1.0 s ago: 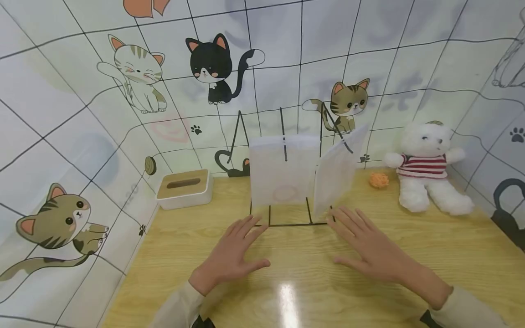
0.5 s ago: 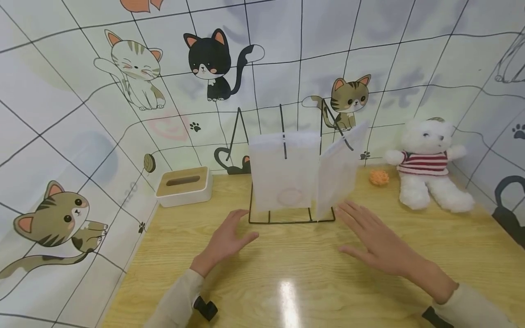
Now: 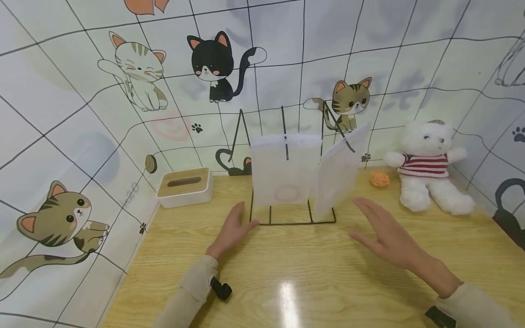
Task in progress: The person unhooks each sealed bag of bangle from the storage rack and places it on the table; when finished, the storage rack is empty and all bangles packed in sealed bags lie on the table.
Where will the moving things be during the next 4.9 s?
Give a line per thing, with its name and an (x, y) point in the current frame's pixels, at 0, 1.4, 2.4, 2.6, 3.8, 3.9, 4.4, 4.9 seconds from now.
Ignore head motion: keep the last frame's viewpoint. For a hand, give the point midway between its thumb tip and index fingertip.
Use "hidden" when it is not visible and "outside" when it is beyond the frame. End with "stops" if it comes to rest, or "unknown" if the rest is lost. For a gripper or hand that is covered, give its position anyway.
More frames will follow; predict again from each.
left hand: (253, 211) (264, 211) stops
right hand: (355, 217) (378, 163) (372, 159) (375, 164) (363, 181) (359, 184) (349, 200) (349, 203)

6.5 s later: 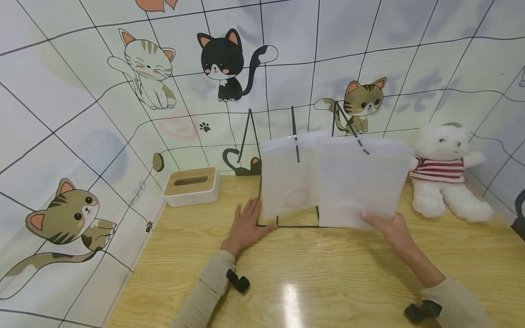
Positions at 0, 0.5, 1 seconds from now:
clear sealed bag with bangle: (362, 182) (365, 186) (371, 193)
right hand: (368, 216) (375, 222) (380, 226)

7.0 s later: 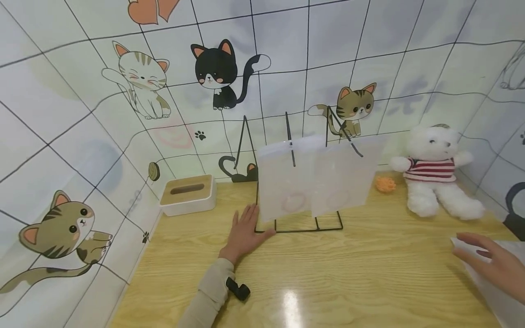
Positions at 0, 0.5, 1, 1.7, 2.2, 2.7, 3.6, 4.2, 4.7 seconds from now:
clear sealed bag with bangle: (345, 175) (345, 175) (345, 175) (345, 175) (344, 174) (343, 176) (347, 177) (351, 184) (354, 189)
right hand: (460, 239) (424, 225) (404, 213) (376, 201) (358, 192) (349, 200) (351, 202) (355, 206) (358, 212)

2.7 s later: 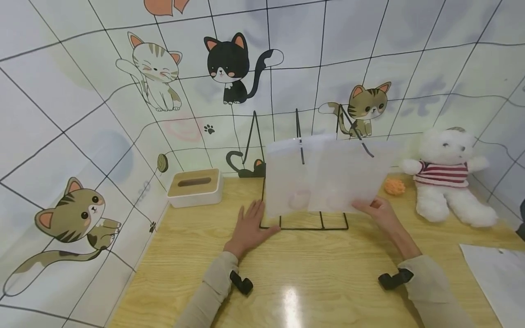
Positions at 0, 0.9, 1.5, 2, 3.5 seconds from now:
clear sealed bag with bangle: (351, 176) (355, 177) (359, 184) (362, 190) (401, 205)
right hand: (356, 200) (359, 203) (363, 207) (366, 213) (413, 235)

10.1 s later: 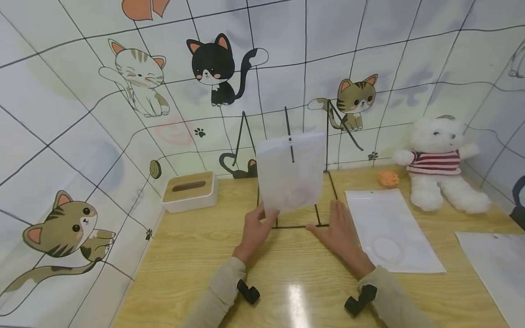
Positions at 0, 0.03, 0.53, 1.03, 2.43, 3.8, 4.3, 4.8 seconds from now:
clear sealed bag with bangle: (291, 174) (292, 174) (292, 173) (293, 175) (284, 249) (291, 292) stops
left hand: (280, 208) (281, 207) (297, 202) (294, 202) (279, 271) (273, 313) unknown

